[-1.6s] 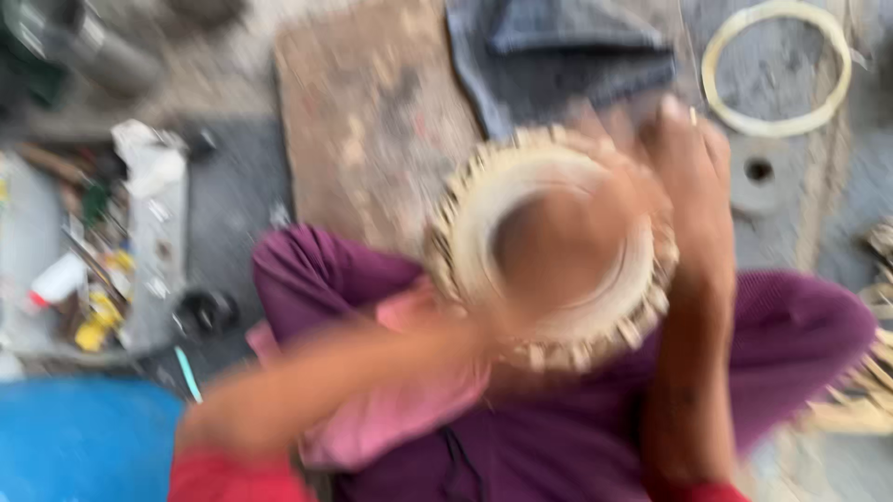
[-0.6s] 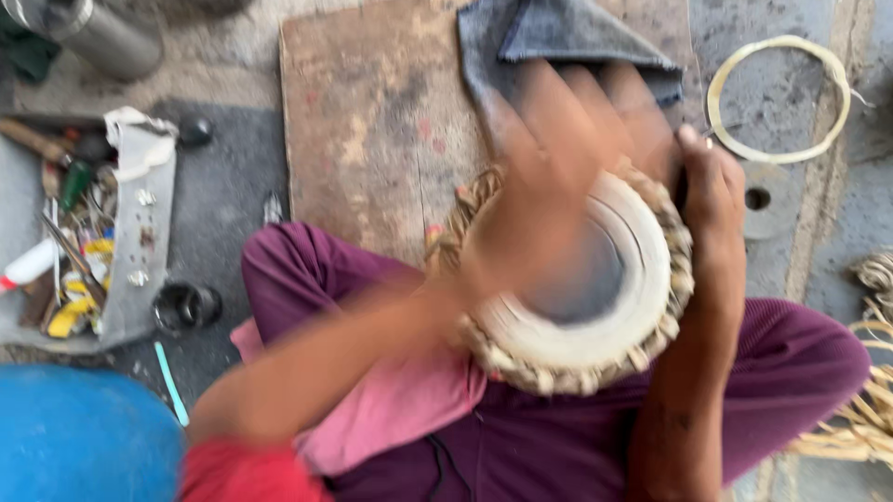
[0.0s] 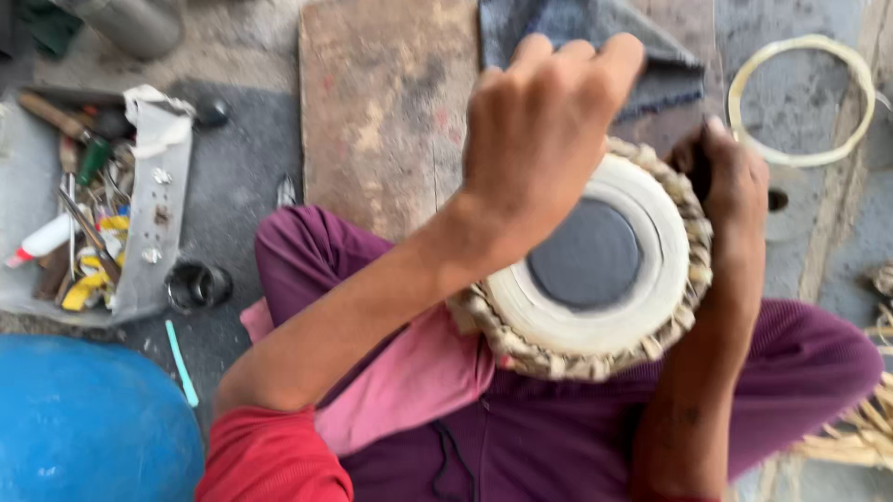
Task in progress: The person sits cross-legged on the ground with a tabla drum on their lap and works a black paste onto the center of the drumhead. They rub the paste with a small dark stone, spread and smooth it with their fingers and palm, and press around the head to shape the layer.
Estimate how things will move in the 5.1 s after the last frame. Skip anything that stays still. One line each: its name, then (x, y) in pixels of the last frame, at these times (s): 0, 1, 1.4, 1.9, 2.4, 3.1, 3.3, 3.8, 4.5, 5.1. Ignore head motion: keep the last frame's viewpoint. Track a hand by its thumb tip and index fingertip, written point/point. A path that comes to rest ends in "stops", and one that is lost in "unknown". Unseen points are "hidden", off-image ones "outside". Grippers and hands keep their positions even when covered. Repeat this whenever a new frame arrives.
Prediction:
tabla drum: (583, 258) (581, 240) (574, 251) (572, 237) (584, 250) (613, 268) (610, 271) (595, 256) (595, 256) (595, 264)
smooth dark rubbing stone: hidden hidden hidden hidden hidden hidden hidden hidden (688, 310) (716, 323)
left hand: (622, 84)/(623, 72) (670, 227)/(678, 222) (573, 97)/(577, 84) (568, 109)/(575, 92) (583, 248)/(577, 277) (533, 238)/(523, 265) (495, 209)/(485, 226) (604, 291)/(583, 317) (497, 208)/(494, 186) (554, 271)/(566, 182)
right hand: (713, 123)/(691, 162) (733, 129)/(701, 162) (715, 124)/(687, 163) (712, 112)/(690, 152) (716, 115)/(693, 156) (726, 123)/(698, 161) (742, 124)/(708, 164) (731, 223)/(723, 214) (704, 247)/(747, 233) (831, 257)/(788, 263)

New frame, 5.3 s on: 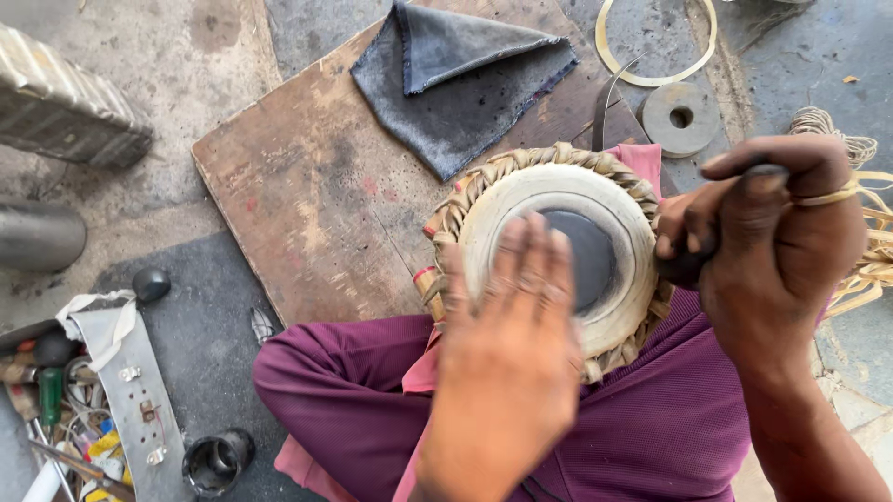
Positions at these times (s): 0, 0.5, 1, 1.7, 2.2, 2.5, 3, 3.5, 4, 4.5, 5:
smooth dark rubbing stone: (681, 262) (676, 245) (644, 269) (651, 217) hidden hidden hidden hidden (626, 188) hidden hidden
left hand: (576, 322)/(554, 235) (539, 322)/(510, 246) (479, 416)/(436, 368) (451, 243)/(415, 176) (520, 221)/(498, 153) (509, 220)/(493, 160) (498, 230)/(470, 175) (493, 231)/(471, 182) (496, 225)/(482, 180) (493, 230)/(469, 186) (495, 230)/(469, 190)
right hand: (767, 171)/(732, 180) (718, 174)/(708, 164) (746, 191)/(719, 176) (611, 198)/(621, 149) (581, 351)/(562, 285) (552, 424)/(521, 336) (566, 261)/(562, 189) (575, 335)/(557, 235) (576, 254)/(576, 162) (580, 312)/(576, 190) (653, 454)/(601, 280)

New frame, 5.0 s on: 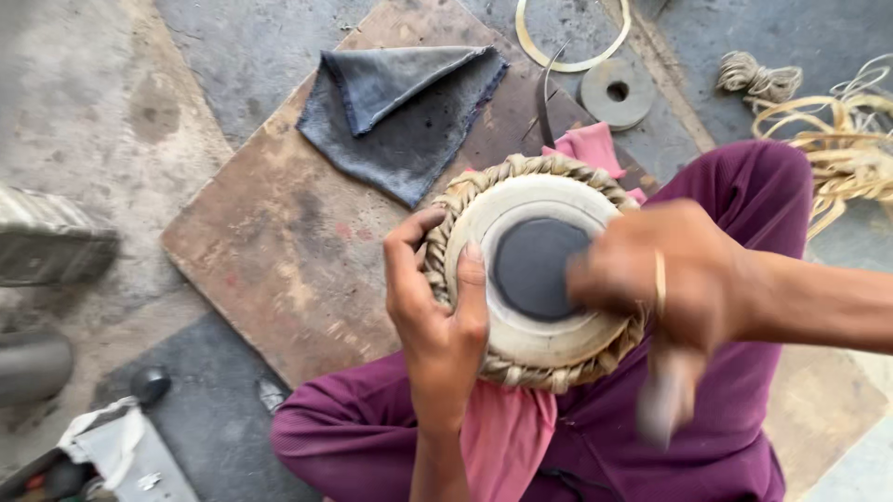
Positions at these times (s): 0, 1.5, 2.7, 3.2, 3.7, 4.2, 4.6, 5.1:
tabla drum: (539, 273) (535, 255) (538, 260) (541, 266) (540, 273) (542, 273) (538, 269) (555, 285)
smooth dark rubbing stone: hidden hidden hidden (555, 67) (627, 138) (611, 162) (628, 167) (616, 439)
left hand: (463, 249)/(430, 217) (462, 251)/(435, 223) (450, 247)/(429, 221) (439, 242)/(420, 217) (462, 289)/(490, 239) (552, 345)/(530, 283) (493, 304)/(466, 253) (515, 310)/(474, 218)
right hand: (659, 424)/(572, 271) (597, 472)/(490, 356) (537, 381)/(493, 292) (558, 15)/(553, 37) (706, 70)/(650, 107) (676, 88)/(622, 113) (711, 109)/(656, 137) (667, 467)/(645, 416)

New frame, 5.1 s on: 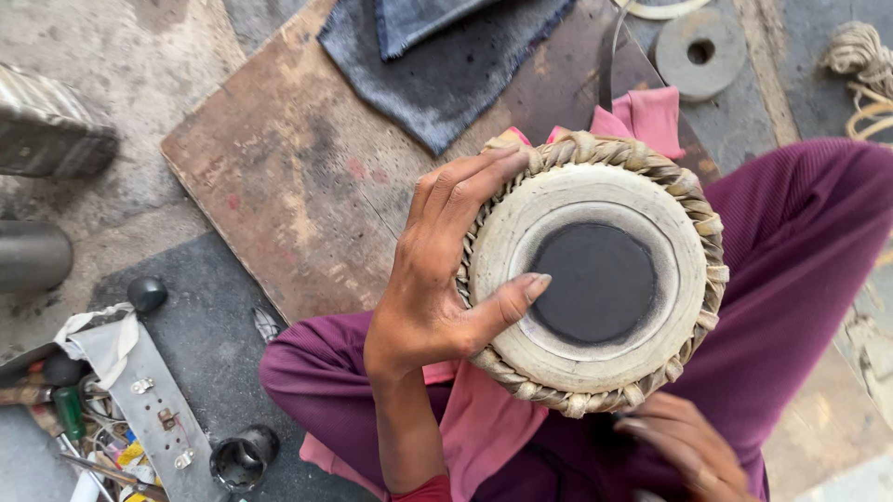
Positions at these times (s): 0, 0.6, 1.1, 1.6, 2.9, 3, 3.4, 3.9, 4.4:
tabla drum: (592, 276) (611, 296) (614, 292) (606, 282) (584, 265) (580, 265) (567, 256) stops
smooth dark rubbing stone: (611, 432) (570, 450) (570, 450) (570, 450) (570, 450) (570, 450) (570, 450) hidden hidden
left hand: (539, 294)/(513, 182) (574, 342)/(522, 217) (542, 337)/(522, 212) (547, 325)/(514, 208) (539, 282)/(494, 192) (533, 279)/(491, 200) (544, 419)/(511, 372) (603, 460)/(599, 417) (621, 458)/(590, 422)
right hand: (658, 470)/(646, 416) (668, 441)/(712, 363) (655, 425)/(686, 341) (629, 401)/(644, 323) (631, 373)/(616, 353) (650, 354)/(658, 354) (681, 341)/(716, 242) (623, 351)/(607, 331) (625, 354)/(644, 356)

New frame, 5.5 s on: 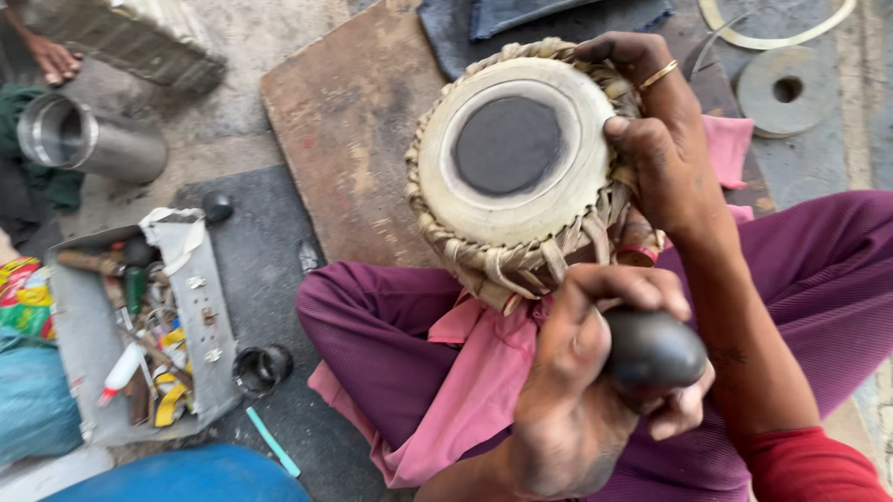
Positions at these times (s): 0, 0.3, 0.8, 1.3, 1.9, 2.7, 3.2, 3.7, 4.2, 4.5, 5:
tabla drum: (523, 170) (530, 176) (521, 192) (514, 192) (502, 199) (533, 211) (549, 207) (535, 210) (521, 204) (541, 218) (531, 215)
smooth dark rubbing stone: (650, 353) (600, 441) (438, 208) (420, 234) (401, 264) (516, 184) hidden hidden hidden hidden hidden
left hand: (596, 348)/(638, 330) (602, 354)/(585, 331) (453, 166)/(449, 146) (499, 226)/(444, 176) (413, 209)/(397, 207) (535, 167)/(520, 155) (530, 94)/(545, 67) (590, 128)/(606, 107) (606, 121)/(620, 100) (551, 72)/(557, 53) (572, 99)/(579, 82)
right hand: (621, 121)/(599, 51) (629, 134)/(605, 67) (613, 160)/(590, 83) (607, 156)/(588, 80) (589, 167)/(577, 95) (622, 175)/(616, 108) (637, 165)/(623, 98) (625, 164)/(638, 98) (649, 152)/(648, 92) (635, 151)/(632, 118) (638, 146)/(639, 121)

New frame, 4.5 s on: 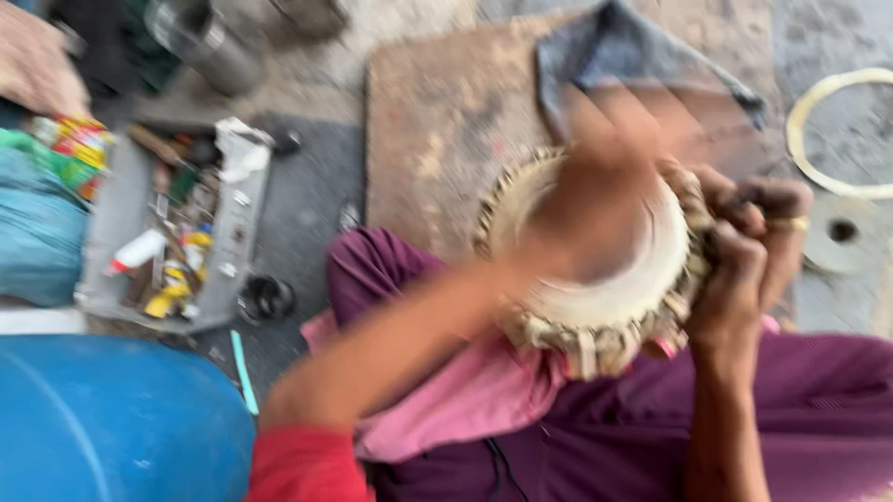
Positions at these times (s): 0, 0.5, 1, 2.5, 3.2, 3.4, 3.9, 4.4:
tabla drum: (593, 261) (583, 255) (554, 251) (588, 252) (602, 255) (594, 253) (596, 248) (582, 237)
left hand: (658, 137)/(671, 123) (668, 167)/(679, 155) (736, 202)/(728, 188) (632, 132)/(640, 110) (625, 118)/(635, 97) (661, 198)/(676, 184) (677, 223)/(690, 212) (672, 235)/(685, 228)
right hand: (705, 232)/(714, 202) (707, 229)/(716, 209) (700, 209)/(693, 214) (747, 220)/(734, 220) (748, 219)/(739, 216) (730, 234)/(728, 226) (756, 219)/(755, 219) (742, 215)/(748, 221)

